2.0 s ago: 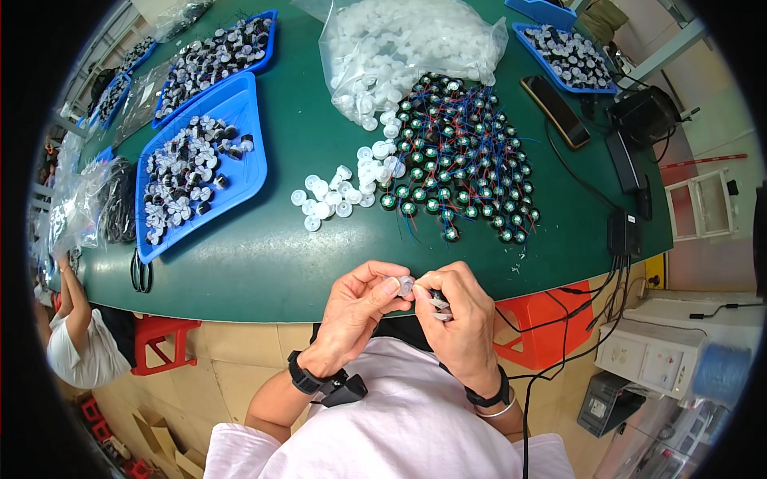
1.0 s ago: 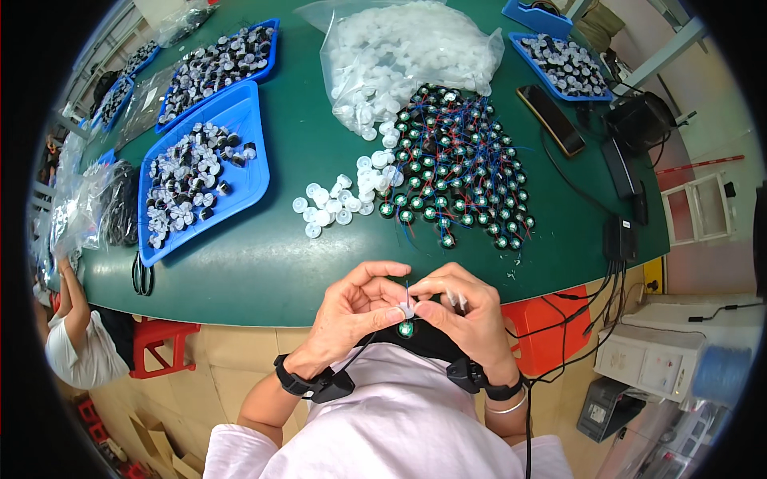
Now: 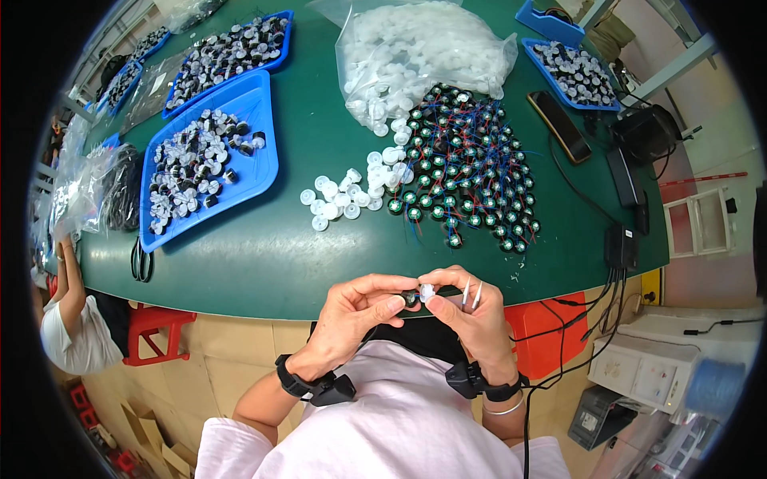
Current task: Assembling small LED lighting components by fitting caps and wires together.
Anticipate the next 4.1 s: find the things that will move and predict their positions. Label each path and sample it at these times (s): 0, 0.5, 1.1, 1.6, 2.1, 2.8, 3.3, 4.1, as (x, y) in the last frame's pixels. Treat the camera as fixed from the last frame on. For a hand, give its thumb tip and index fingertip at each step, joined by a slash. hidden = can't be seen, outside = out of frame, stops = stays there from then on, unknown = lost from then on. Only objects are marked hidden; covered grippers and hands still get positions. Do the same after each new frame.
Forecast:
white-tipped tweezers: (471, 298) (478, 295) (468, 305) (460, 310) (453, 307) (464, 301) (466, 303) (454, 329)
translucent white plastic cap: (427, 292) (427, 294) (420, 294) (417, 294) (412, 295) (413, 290) (416, 290) (415, 313)
left hand: (400, 303)/(410, 280) (405, 303)/(414, 286) (406, 301)/(413, 283) (407, 298)/(413, 281) (399, 294)/(411, 290) (397, 288)/(408, 289) (402, 291)/(410, 287) (413, 314)/(419, 302)
right hand: (429, 299)/(424, 281) (433, 300)/(428, 280) (422, 304)/(422, 285) (423, 301)/(419, 284) (417, 302)/(415, 284) (417, 298)/(420, 287) (420, 297)/(420, 283) (423, 312)/(425, 309)

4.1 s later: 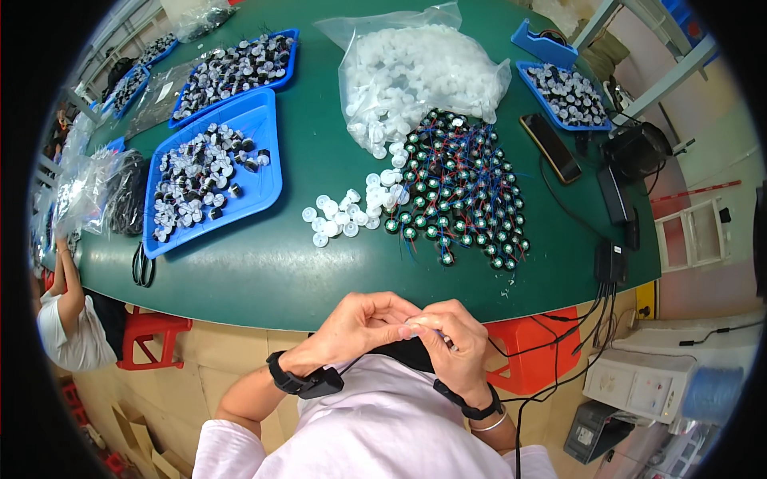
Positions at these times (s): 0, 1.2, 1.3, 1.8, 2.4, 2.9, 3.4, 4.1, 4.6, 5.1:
white-tipped tweezers: (447, 341) (404, 323) (404, 322) (416, 318) (418, 319) (417, 313) (461, 262) (431, 315) (463, 329) (458, 342)
translucent white plastic cap: (309, 214) (365, 294) (374, 295) (399, 300) (399, 298) (404, 305) hidden hidden (402, 301) (403, 301)
black LED module with red and blue wires: (447, 259) (447, 259) (447, 259) (447, 259) (447, 259) (447, 259) (447, 259) (430, 321) hidden hidden
left hand: (408, 327)/(414, 317) (364, 291)/(370, 276) (370, 297)/(379, 280) (386, 301)/(391, 291) (384, 295)/(393, 286) (399, 319)/(399, 300) (396, 303)/(401, 293) (403, 310)/(404, 307) (386, 297)/(400, 283) (388, 297)/(402, 286)
right hand: (418, 325)/(420, 322) (400, 328)/(397, 312) (400, 330)/(397, 313) (411, 325)/(412, 315) (412, 326)/(415, 318) (412, 321)/(408, 316) (445, 269)/(469, 245) (422, 323)/(428, 308) (433, 315)/(434, 309) (428, 318)/(435, 310)

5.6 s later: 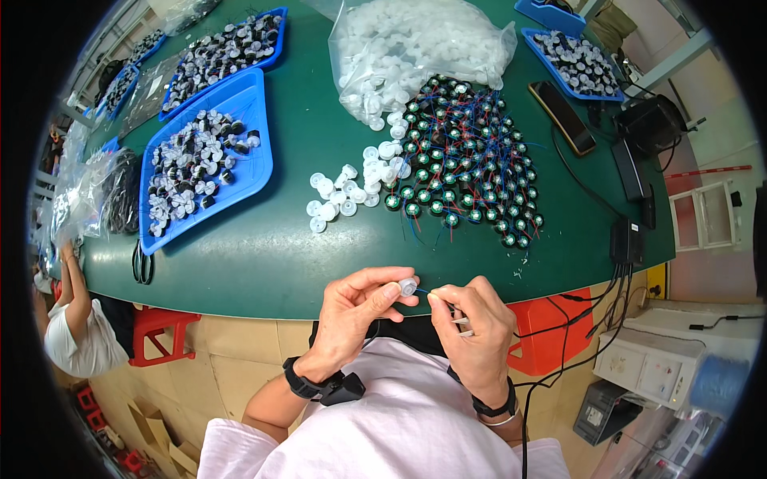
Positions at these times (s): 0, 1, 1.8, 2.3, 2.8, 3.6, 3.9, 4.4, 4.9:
white-tipped tweezers: (463, 326) (454, 337) (441, 334) (444, 326) (448, 309) (450, 316) (447, 320) (436, 324) (443, 312)
left hand: (395, 288)/(408, 272) (397, 291)/(408, 274) (400, 295)/(410, 280) (403, 301)/(408, 278) (395, 287)/(405, 273) (396, 291)/(410, 277) (396, 291)/(410, 277) (401, 300)/(407, 280) (407, 304)/(406, 282)
right hand: (432, 303)/(441, 294) (427, 298)/(429, 293) (424, 294)/(427, 289) (422, 295)/(426, 294) (418, 301)/(428, 288) (425, 294)/(431, 285) (424, 292)/(431, 289) (416, 296)/(423, 291) (416, 299)/(425, 296)

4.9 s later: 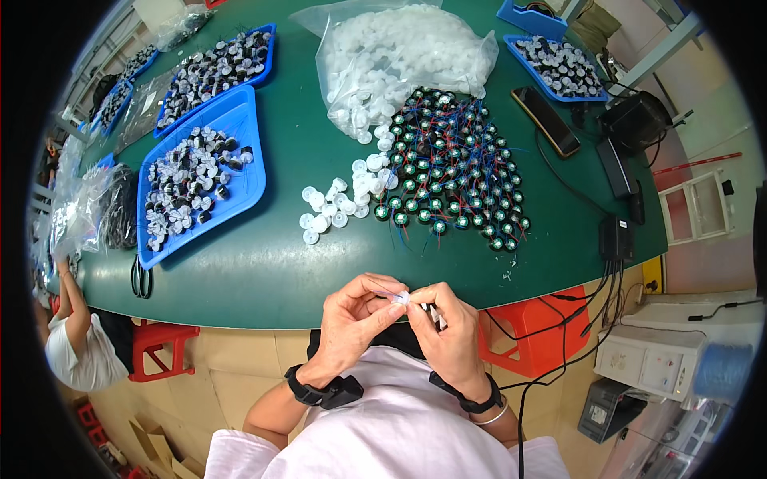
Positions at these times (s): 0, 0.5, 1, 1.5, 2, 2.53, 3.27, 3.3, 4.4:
white-tipped tweezers: (435, 316) (447, 313) (471, 315) (467, 317) (466, 304) (463, 317) (440, 331) (440, 331) (446, 330)
translucent white plastic cap: (401, 298) (406, 336) (410, 313) (416, 308) (418, 307) (412, 308) (399, 312) (399, 311) (407, 311)
black LED module with red and blue wires: hidden (406, 352) (408, 324) (402, 308) (403, 310) (401, 307) hidden hidden hidden
left hand: (400, 310)/(399, 288) (403, 334)/(407, 272) (393, 304)/(415, 317) (396, 315)/(400, 293) (395, 311)/(404, 293) (396, 312)/(402, 297) (390, 308)/(396, 303) (389, 308)/(396, 302) (405, 313)/(407, 304)
right hand: (408, 305)/(418, 301) (412, 335)/(412, 331) (429, 311)/(431, 303) (422, 317)/(421, 298) (427, 309)/(418, 296) (420, 315)/(417, 298) (410, 316)/(402, 301) (408, 315)/(400, 300) (415, 311)/(418, 305)

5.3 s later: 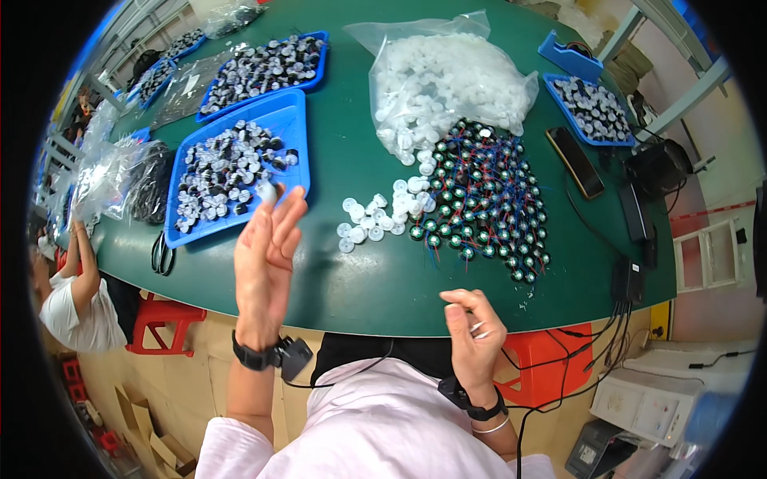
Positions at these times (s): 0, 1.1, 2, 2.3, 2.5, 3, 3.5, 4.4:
white-tipped tweezers: (478, 331) (442, 322) (445, 330) (511, 293) (496, 302) (468, 332) (463, 331) (473, 365)
translucent white plastic cap: (346, 244) (415, 308) (415, 307) (422, 309) hidden hidden hidden (422, 312)
black LED module with red and blue wires: (518, 274) (518, 274) (518, 274) (520, 269) (502, 283) (442, 325) (455, 333) (473, 347)
left hand: (263, 205)/(278, 185) (401, 305)/(416, 295) (405, 317)/(409, 302) (410, 316)/(417, 301) (413, 320)/(424, 309) (431, 325)/(439, 311) (412, 309)/(415, 306) (407, 304)/(422, 297)
right hand: (448, 306)/(444, 296) (438, 323)/(441, 321) (439, 327)/(444, 323) (510, 293)/(516, 276) (493, 300)/(501, 286) (436, 334)/(465, 294) (441, 329)/(450, 321) (453, 327)/(457, 317)

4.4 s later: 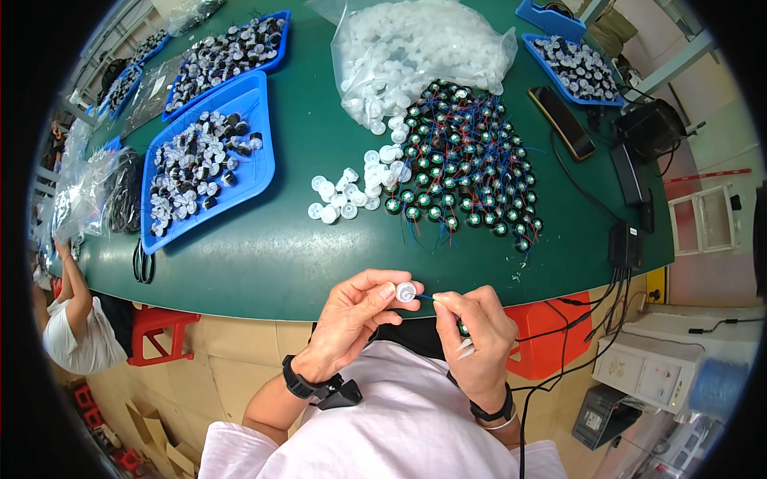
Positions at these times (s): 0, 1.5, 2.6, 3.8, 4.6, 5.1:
white-tipped tweezers: (466, 347) (462, 348) (451, 350) (456, 314) (450, 323) (441, 325)
black LED module with red and blue wires: (464, 328) (465, 328) hidden (443, 308) (447, 308) hidden
right hand: (442, 306)/(444, 296) (442, 304)/(447, 295) (434, 307)/(440, 297) (416, 303)/(426, 299) stops

